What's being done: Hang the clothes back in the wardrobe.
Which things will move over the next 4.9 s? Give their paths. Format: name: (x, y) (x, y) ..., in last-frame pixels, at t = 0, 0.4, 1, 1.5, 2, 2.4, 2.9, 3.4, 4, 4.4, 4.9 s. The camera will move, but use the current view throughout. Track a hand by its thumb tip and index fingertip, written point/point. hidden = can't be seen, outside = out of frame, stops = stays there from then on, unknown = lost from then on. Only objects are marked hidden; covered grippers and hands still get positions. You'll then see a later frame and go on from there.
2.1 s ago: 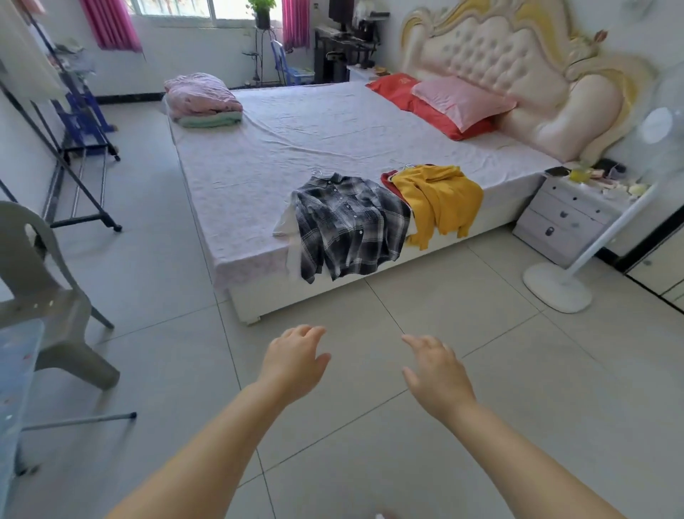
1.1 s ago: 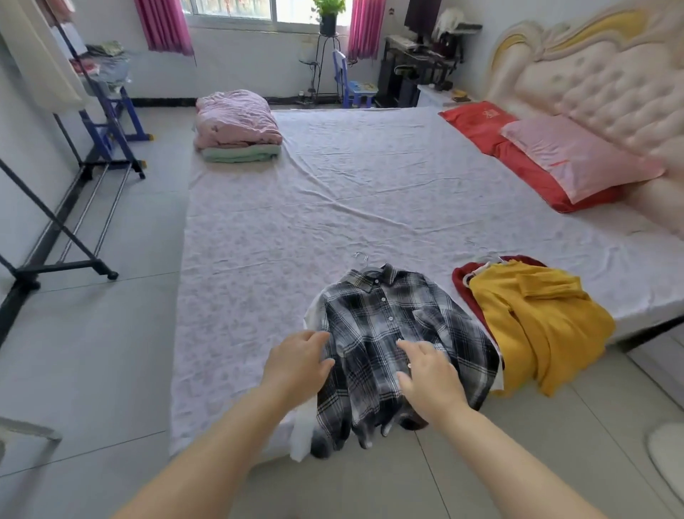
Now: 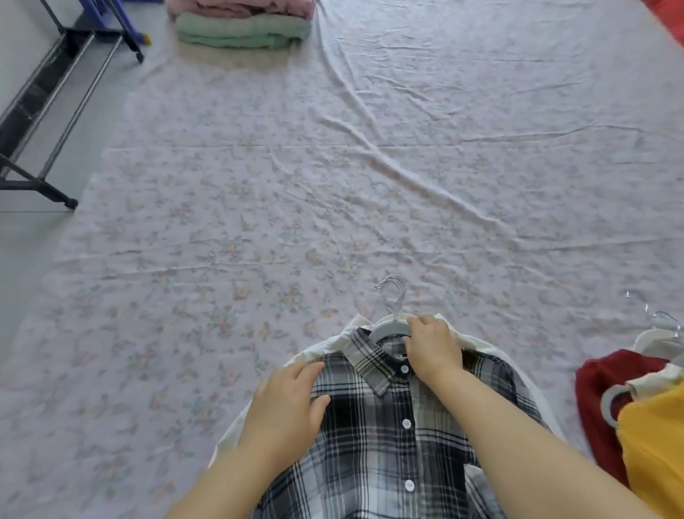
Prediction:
black and white plaid shirt on hanger: (398, 449) (396, 445) outside hidden hidden hidden hidden hidden hidden hidden hidden
left hand: (329, 384)/(324, 347) (324, 376)/(320, 340) (457, 483)/(474, 419) unknown
right hand: (403, 330)/(407, 317) (407, 328)/(406, 317) outside unknown

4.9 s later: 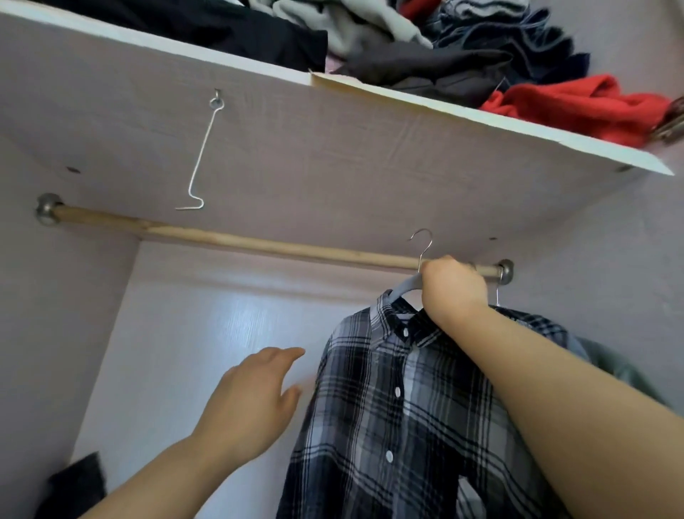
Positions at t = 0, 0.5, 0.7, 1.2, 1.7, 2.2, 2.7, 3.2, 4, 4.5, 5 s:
black and white plaid shirt on hanger: (417, 423) (419, 436) (426, 470) outside stops
left hand: (303, 369)/(308, 327) (287, 403)/(292, 361) (267, 425)/(270, 381) outside unknown
right hand: (447, 286)/(430, 277) (434, 326)/(424, 309) (398, 358)/(391, 332) outside unknown

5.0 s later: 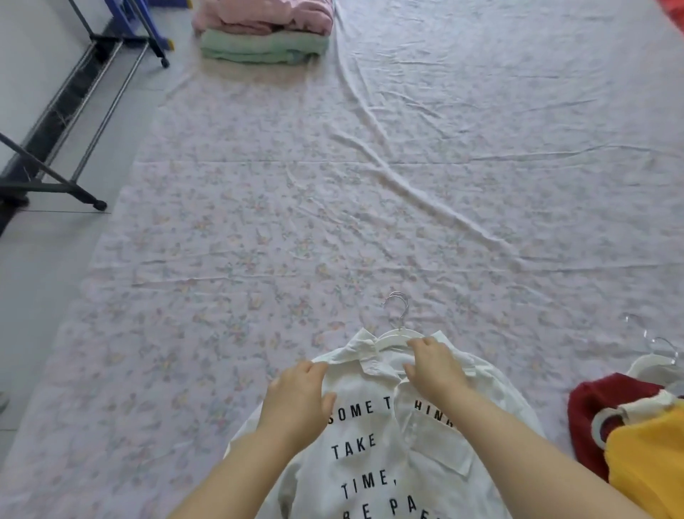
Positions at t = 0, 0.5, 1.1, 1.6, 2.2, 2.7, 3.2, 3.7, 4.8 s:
white shirt with black lettering on hanger: (385, 449) (381, 426) outside hidden hidden hidden hidden hidden hidden
left hand: (333, 382)/(329, 356) (338, 377)/(335, 345) outside/(420, 456) unknown
right hand: (409, 357)/(409, 340) (419, 344)/(415, 339) outside unknown

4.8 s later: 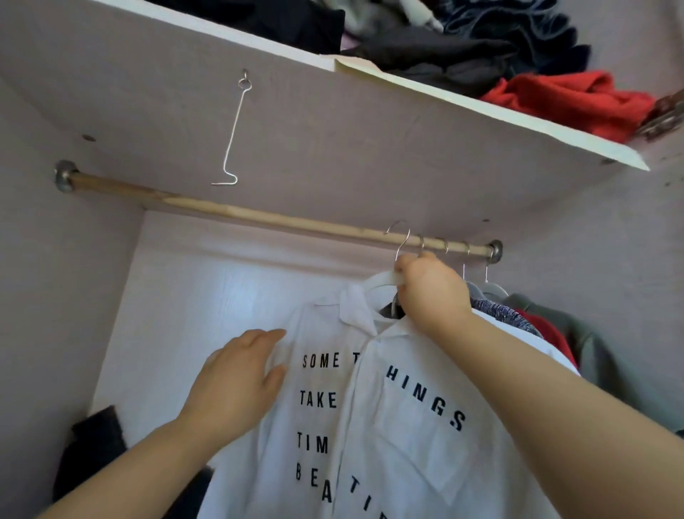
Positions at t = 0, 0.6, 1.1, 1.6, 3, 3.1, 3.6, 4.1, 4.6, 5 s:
white shirt with black lettering on hanger: (379, 423) (378, 377) (414, 418) stops
left hand: (285, 353)/(285, 314) (288, 341)/(290, 306) (264, 391)/(264, 352) outside unknown
right hand: (418, 284)/(402, 267) (410, 281)/(399, 269) (342, 358)/(333, 328) outside unknown

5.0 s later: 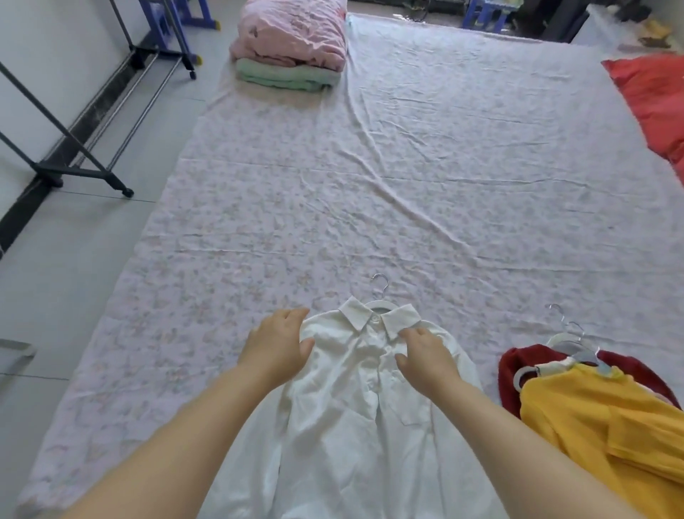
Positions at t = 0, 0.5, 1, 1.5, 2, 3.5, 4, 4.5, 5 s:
plain white collared shirt on hanger: (369, 417) (370, 388) (373, 386) (388, 383) outside hidden hidden hidden hidden
left hand: (314, 332)/(306, 302) (327, 312)/(320, 294) (327, 316)/(320, 294) (355, 305)/(351, 277) (439, 486)/(438, 452) unknown
right hand: (400, 350)/(400, 335) (380, 301)/(383, 291) (385, 311)/(386, 299) (416, 324)/(424, 310) outside unknown

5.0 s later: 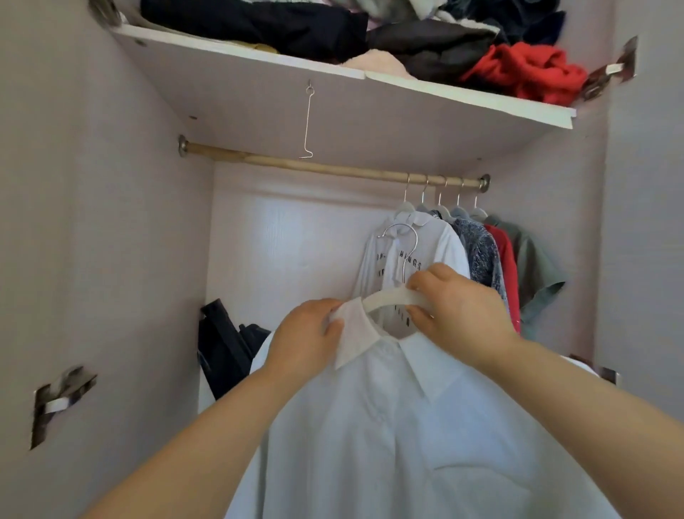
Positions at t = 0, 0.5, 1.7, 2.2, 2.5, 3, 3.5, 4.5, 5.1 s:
plain white collared shirt on hanger: (390, 433) (364, 294) (377, 305) (377, 305) hidden hidden hidden hidden hidden
left hand: (336, 315)/(346, 303) (321, 245)/(318, 226) (270, 330)/(260, 311) outside unknown
right hand: (409, 302)/(408, 283) (384, 220)/(380, 211) (304, 320)/(299, 302) outside outside unknown

